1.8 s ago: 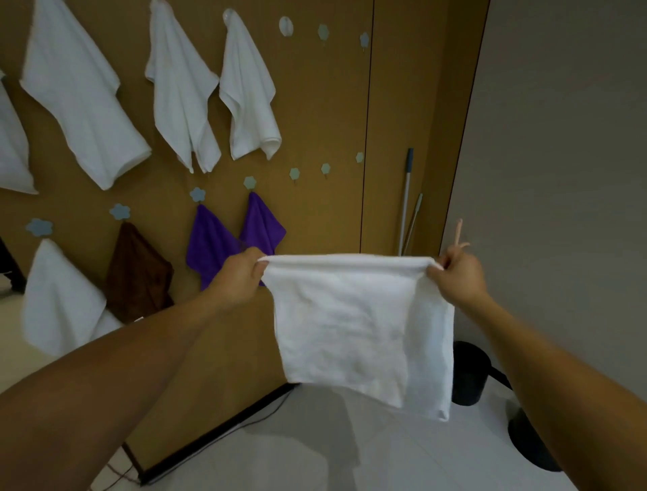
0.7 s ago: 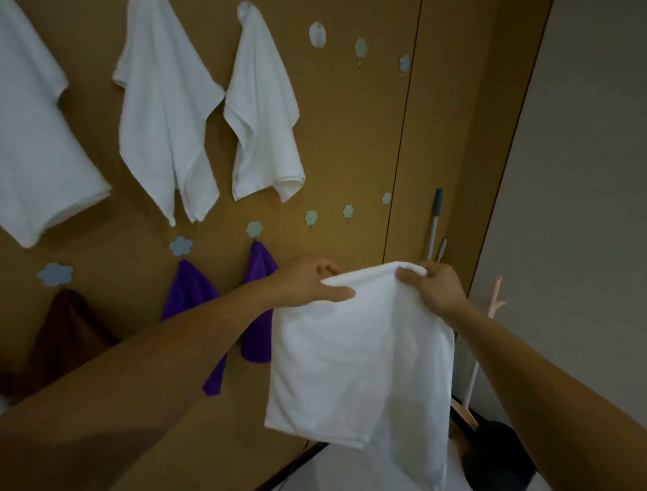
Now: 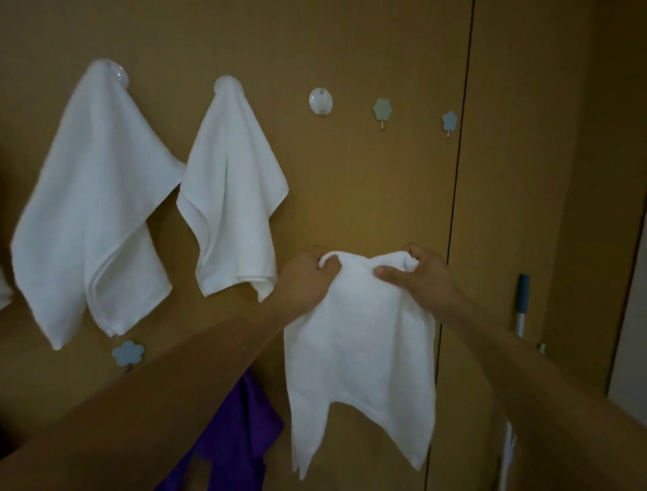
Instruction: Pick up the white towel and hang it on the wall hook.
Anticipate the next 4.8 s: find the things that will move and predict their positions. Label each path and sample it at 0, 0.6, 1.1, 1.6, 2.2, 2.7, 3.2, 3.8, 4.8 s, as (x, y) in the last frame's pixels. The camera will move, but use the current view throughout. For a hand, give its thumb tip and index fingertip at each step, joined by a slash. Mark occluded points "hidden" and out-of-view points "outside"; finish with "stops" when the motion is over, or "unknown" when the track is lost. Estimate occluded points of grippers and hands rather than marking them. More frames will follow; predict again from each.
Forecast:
white towel: (362, 344) (348, 255) (327, 192) (320, 209) (318, 210) (325, 211) (328, 212) (324, 215) (326, 206)
left hand: (335, 255)/(334, 270) (333, 138)/(329, 154) (302, 69)/(296, 85) (312, 107)/(305, 125) (329, 113)/(320, 109) (316, 137)/(318, 137) (325, 163)/(324, 163) (330, 169)/(314, 148) (360, 253)/(360, 218)
right hand: (374, 269)/(396, 271) (377, 152)/(382, 165) (347, 75)/(350, 80) (336, 112)/(343, 117) (331, 113)/(327, 102) (338, 150)/(334, 149) (341, 174)/(335, 180) (338, 172)/(340, 162) (383, 262)/(402, 235)

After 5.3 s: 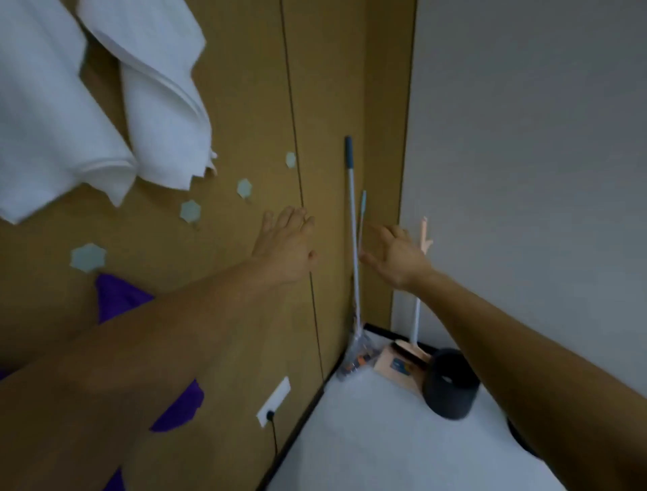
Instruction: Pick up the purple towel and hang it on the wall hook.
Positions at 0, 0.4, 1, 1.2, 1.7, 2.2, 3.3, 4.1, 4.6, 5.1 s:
purple towel: hidden outside outside outside outside outside outside outside (535, 488) (531, 460)
left hand: (315, 252)/(312, 216) (438, 412)/(436, 365) outside outside outside outside outside outside (509, 381)/(503, 377) (458, 328)/(469, 328)
right hand: (360, 252)/(375, 225) (490, 443)/(500, 406) outside outside outside outside outside outside outside outside

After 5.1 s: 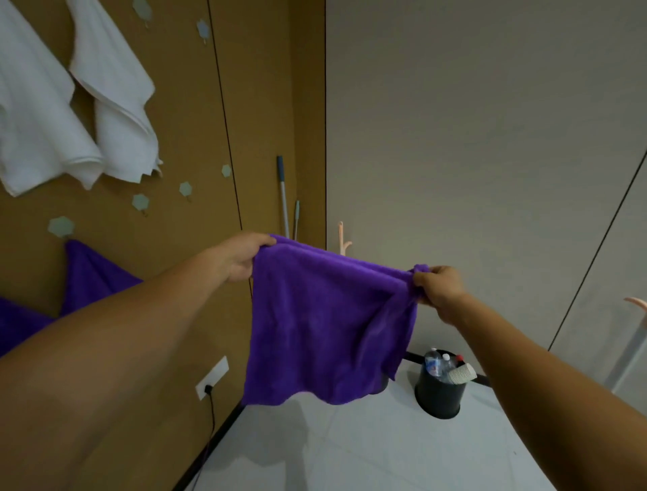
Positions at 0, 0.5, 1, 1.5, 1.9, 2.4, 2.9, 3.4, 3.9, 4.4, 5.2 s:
purple towel: (329, 324) (334, 332) (334, 319) (326, 330) (331, 341) (336, 349) (355, 337) (322, 314) (249, 272) (210, 273) (166, 238)
left hand: (280, 246)/(286, 247) (277, 229)/(283, 230) (252, 237)/(251, 240) (245, 263)/(244, 269) (266, 276)/(262, 276) (266, 313)/(271, 304) (265, 289)/(264, 301) (244, 264)/(267, 261) (202, 222)/(208, 230) (183, 233)/(183, 245) (122, 207)/(118, 216)
right hand: (413, 284)/(411, 282) (401, 299)/(398, 300) (422, 252)/(425, 258) (414, 254)/(427, 256) (424, 265)/(441, 263) (407, 309)/(408, 295) (410, 266)/(414, 268) (384, 250)/(379, 247) (304, 225)/(296, 224) (213, 229)/(216, 234) (154, 200)/(155, 204)

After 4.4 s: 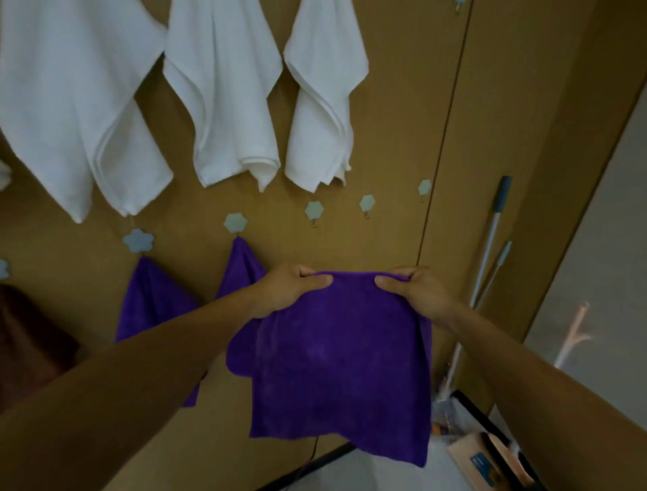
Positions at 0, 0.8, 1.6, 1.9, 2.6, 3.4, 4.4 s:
purple towel: (344, 359) (324, 259) (327, 274) (329, 271) (325, 279) (327, 277) (311, 301)
left hand: (333, 278)/(328, 294) (294, 213)/(290, 221) (304, 248)/(299, 260) (320, 253)/(307, 233) (308, 277)/(301, 267) (308, 275)/(293, 264) outside/(487, 433)
right hand: (375, 282)/(377, 287) (328, 210)/(328, 214) (334, 247)/(333, 247) (320, 254)/(319, 234) (344, 299)/(340, 293) (331, 270)/(334, 260) outside

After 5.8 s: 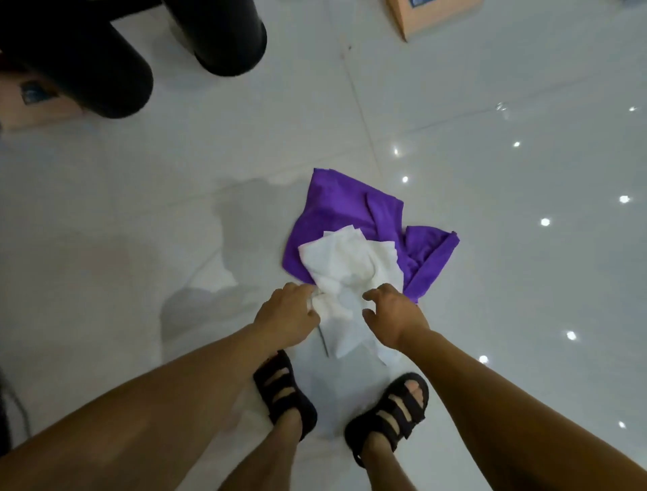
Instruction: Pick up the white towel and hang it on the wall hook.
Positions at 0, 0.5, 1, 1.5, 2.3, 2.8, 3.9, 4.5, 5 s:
white towel: (349, 271) (352, 271) (328, 266) hidden hidden hidden hidden hidden hidden
left hand: (317, 310)/(311, 285) (320, 307)/(317, 293) (316, 278)/(310, 241) unknown
right hand: (365, 307)/(364, 293) (349, 301)/(345, 295) (331, 269)/(337, 275) unknown

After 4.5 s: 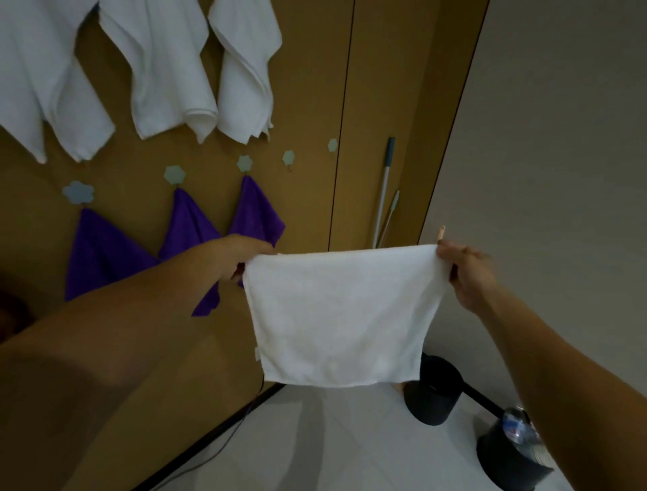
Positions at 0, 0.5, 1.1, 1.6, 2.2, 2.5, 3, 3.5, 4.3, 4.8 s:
white towel: (342, 316) (343, 297) (350, 302) (351, 295) (351, 313) (358, 305) (379, 286) (362, 255) (325, 145) (308, 78)
left hand: (278, 254)/(268, 258) (262, 230)/(261, 233) (268, 230)/(263, 231) (269, 231)/(264, 231) (274, 246)/(278, 243) (300, 250)/(292, 250) (322, 205)/(323, 201) (358, 199)/(349, 198) (319, 64)/(315, 72) outside
right hand: (436, 250)/(435, 246) (423, 240)/(425, 243) (436, 236)/(435, 231) (433, 244)/(439, 236) (411, 260)/(421, 254) (418, 245)/(427, 250) (431, 214)/(434, 209) (373, 190)/(375, 193) (341, 71)/(340, 79) outside

